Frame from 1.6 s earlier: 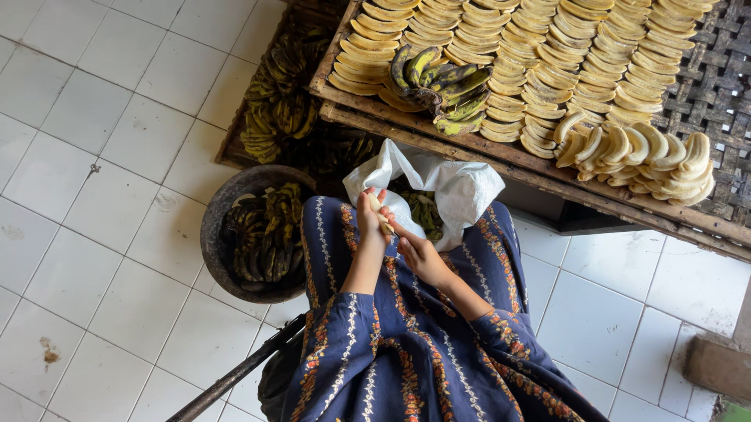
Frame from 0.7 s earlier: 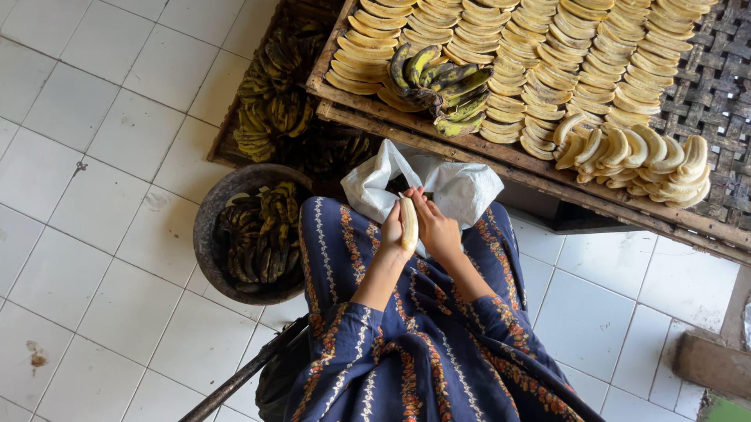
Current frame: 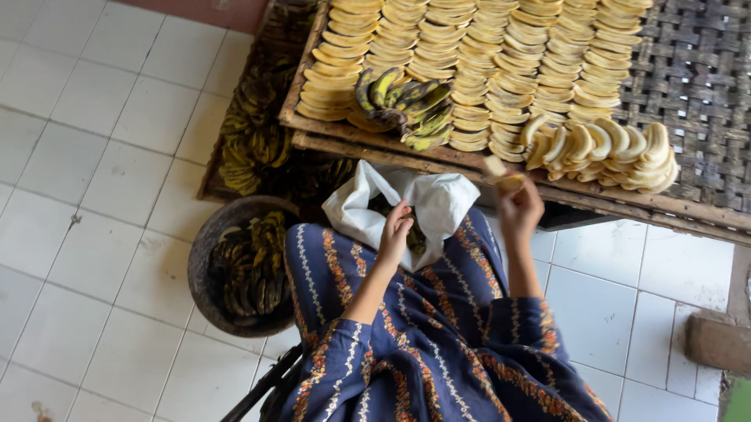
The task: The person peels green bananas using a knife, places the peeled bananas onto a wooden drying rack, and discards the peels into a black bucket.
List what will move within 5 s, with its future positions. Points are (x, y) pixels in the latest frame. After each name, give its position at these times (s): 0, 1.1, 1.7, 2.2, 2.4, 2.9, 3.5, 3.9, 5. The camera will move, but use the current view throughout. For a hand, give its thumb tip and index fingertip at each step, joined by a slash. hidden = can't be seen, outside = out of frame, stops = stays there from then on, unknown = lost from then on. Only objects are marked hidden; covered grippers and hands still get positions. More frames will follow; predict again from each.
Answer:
knife with a green handle: hidden (526, 217) (466, 209) (416, 215) (409, 209) (414, 217) (420, 226) (424, 233) (384, 248)
small banana: (505, 178) (573, 117) stops
small banana: hidden (437, 138) (418, 174) (410, 218) (406, 218) (369, 218) (389, 216) (394, 220) (372, 234)
left hand: (411, 217)/(407, 199) (437, 153)/(426, 138) (424, 189)/(413, 174) (410, 226)/(411, 213) (408, 227)/(408, 215) (363, 217)/(355, 196) (397, 212)/(388, 203) (389, 223)/(373, 193) (357, 214)/(359, 207)
right hand: (506, 183)/(508, 175) (526, 224)/(529, 206) (466, 222)/(466, 198) (421, 224)/(433, 210) (419, 202)/(422, 204) (420, 220)/(426, 215) (402, 232)/(408, 231) (417, 217)/(408, 226) (389, 259)/(378, 238)

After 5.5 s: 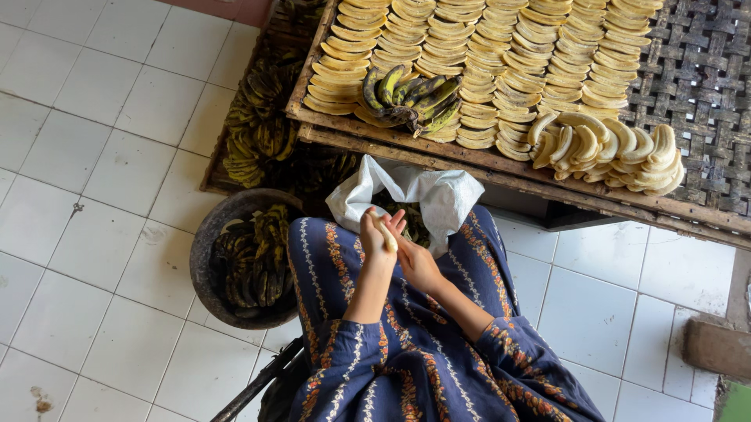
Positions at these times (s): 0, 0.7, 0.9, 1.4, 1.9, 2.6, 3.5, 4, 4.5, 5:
knife with a green handle: hidden hidden hidden (589, 196) (522, 191) hidden (430, 219) (470, 203) hidden hidden
small banana: (384, 233) (412, 229) (487, 188) (604, 139) (599, 117) stops
small banana: hidden hidden hidden (433, 88) (407, 87) (436, 187) (412, 196) (401, 209) (389, 211) (388, 207)
left hand: (367, 214)/(375, 208) (393, 216)/(396, 212) (433, 193)/(416, 181) (456, 116)/(432, 84) (399, 75)/(415, 79) (433, 205)/(433, 190) (401, 208)/(394, 183) (398, 217)/(402, 189) (375, 196)/(388, 191) (371, 191)/(384, 190)
right hand: (397, 250)/(388, 223) (424, 230)/(421, 214) (486, 194)/(487, 186) (580, 182)/(588, 160) (522, 195)/(533, 177) (442, 196)/(448, 195) (417, 211)/(409, 218) (455, 201)/(440, 211) (394, 232)/(395, 230) (414, 222)/(425, 205)

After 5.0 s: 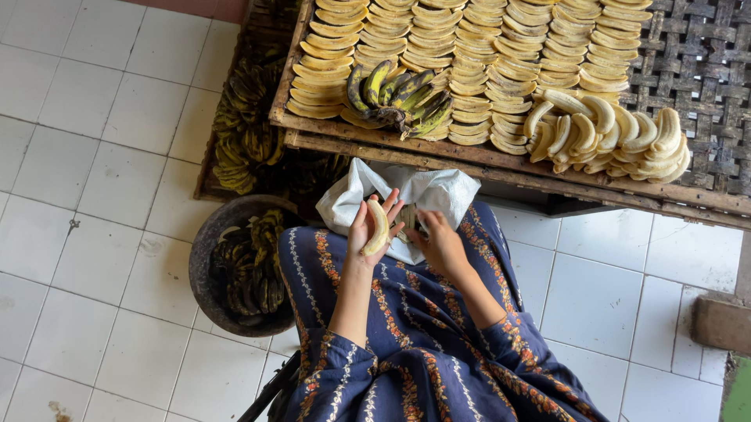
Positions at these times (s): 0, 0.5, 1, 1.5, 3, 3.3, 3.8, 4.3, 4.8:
knife with a green handle: hidden hidden hidden (385, 244) (600, 175) (589, 196) (513, 195) (432, 194) (425, 212)
small banana: (378, 227) (382, 228) (378, 229) (370, 227) (573, 112) (585, 109) stops
small banana: hidden hidden hidden hidden (431, 117) (441, 144) (441, 172) (415, 212) (368, 215)
left hand: (363, 200)/(376, 198) (373, 201)/(385, 200) (370, 207)/(381, 205) (356, 206)/(356, 195) (439, 138)/(435, 113) (446, 151)/(432, 141) (451, 180)/(441, 175) (422, 215)/(418, 201) (354, 204)/(347, 187)
right hand: (410, 230)/(421, 211) (413, 226)/(418, 206) (413, 228)/(428, 204) (393, 251)/(382, 229) (591, 157)/(593, 140) (572, 184)/(593, 160) (474, 201)/(474, 173) (433, 189)/(431, 200) (413, 214)/(415, 198)

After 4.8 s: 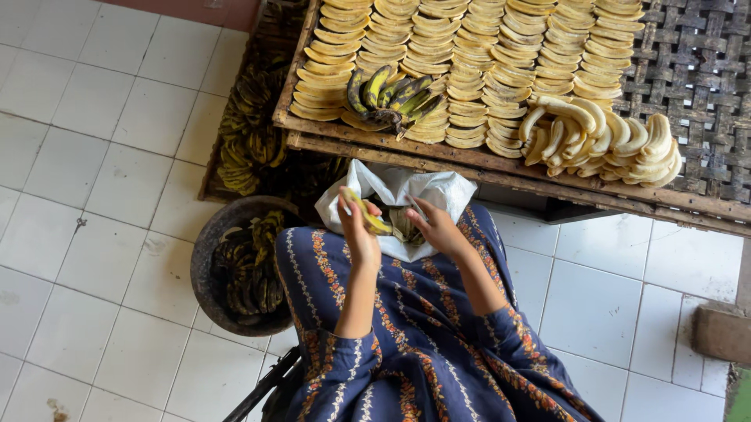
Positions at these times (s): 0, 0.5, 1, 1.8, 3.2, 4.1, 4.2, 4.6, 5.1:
knife with a green handle: (419, 211) hidden hidden (429, 233) (454, 223) (427, 232) (434, 231) (464, 228) hidden
small banana: (364, 212) (397, 210) (401, 211) (405, 222) (389, 231) (384, 215) (389, 214) (382, 213) (400, 218)
left hand: (350, 201)/(344, 185) (395, 216)/(389, 198) (400, 220)/(399, 203) (408, 227)/(407, 205) (402, 236)/(401, 214) (388, 222)/(388, 206) (396, 221)/(402, 207) (401, 223)/(397, 211) (380, 204)/(410, 199)
right hand: (408, 212)/(410, 197) (406, 216)/(414, 218) (412, 219)/(417, 221) (425, 212)/(414, 225) (457, 205)/(437, 197) (416, 219)/(411, 220) (399, 234)/(398, 230) (447, 215)/(444, 213) (403, 220)/(406, 219)

